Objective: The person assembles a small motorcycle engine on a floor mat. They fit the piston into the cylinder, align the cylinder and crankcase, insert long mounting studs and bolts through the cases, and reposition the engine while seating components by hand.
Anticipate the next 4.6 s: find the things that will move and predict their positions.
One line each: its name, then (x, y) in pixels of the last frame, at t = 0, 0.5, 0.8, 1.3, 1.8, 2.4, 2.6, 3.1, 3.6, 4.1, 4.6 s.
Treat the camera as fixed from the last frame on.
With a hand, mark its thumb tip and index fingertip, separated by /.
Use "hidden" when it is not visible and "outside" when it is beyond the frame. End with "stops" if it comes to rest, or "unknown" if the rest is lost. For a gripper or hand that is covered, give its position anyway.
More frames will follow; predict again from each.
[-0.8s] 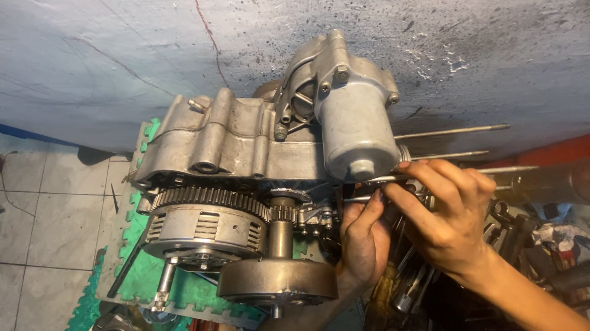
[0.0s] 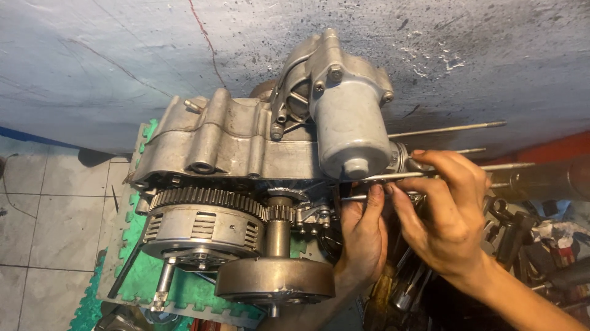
small wire circlip: hidden hidden hidden hidden hidden hidden hidden hidden (391, 253) (392, 210) (402, 203)
left hand: (376, 188)/(380, 173) (378, 189)/(391, 195) (376, 188)/(385, 178) (372, 205)/(372, 188) (384, 294)/(388, 278) outside/(414, 318) outside/(412, 321) outside/(401, 317) (378, 250)/(380, 240) (382, 215)/(379, 205) (367, 201)/(363, 186)
right hand: (393, 191)/(405, 181) (394, 184)/(404, 148) (392, 183)/(401, 136) (399, 183)/(397, 142) (427, 202)/(433, 179) (380, 210)/(370, 203) (365, 204)/(357, 198) (378, 200)/(358, 190) (408, 278)/(408, 266) (407, 225)/(402, 200) (403, 200)/(393, 180)

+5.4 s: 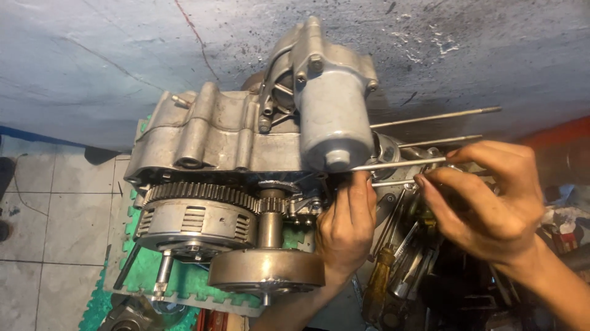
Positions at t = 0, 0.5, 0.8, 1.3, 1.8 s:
left hand: (368, 184)/(360, 166) (374, 176)/(366, 168) (377, 184)/(370, 171) (381, 206)/(370, 173) (381, 208)/(362, 176)
right hand: (421, 180)/(435, 172) (417, 194)/(430, 183) (418, 185)/(432, 175) (389, 174)/(401, 129) (389, 173)/(404, 128)

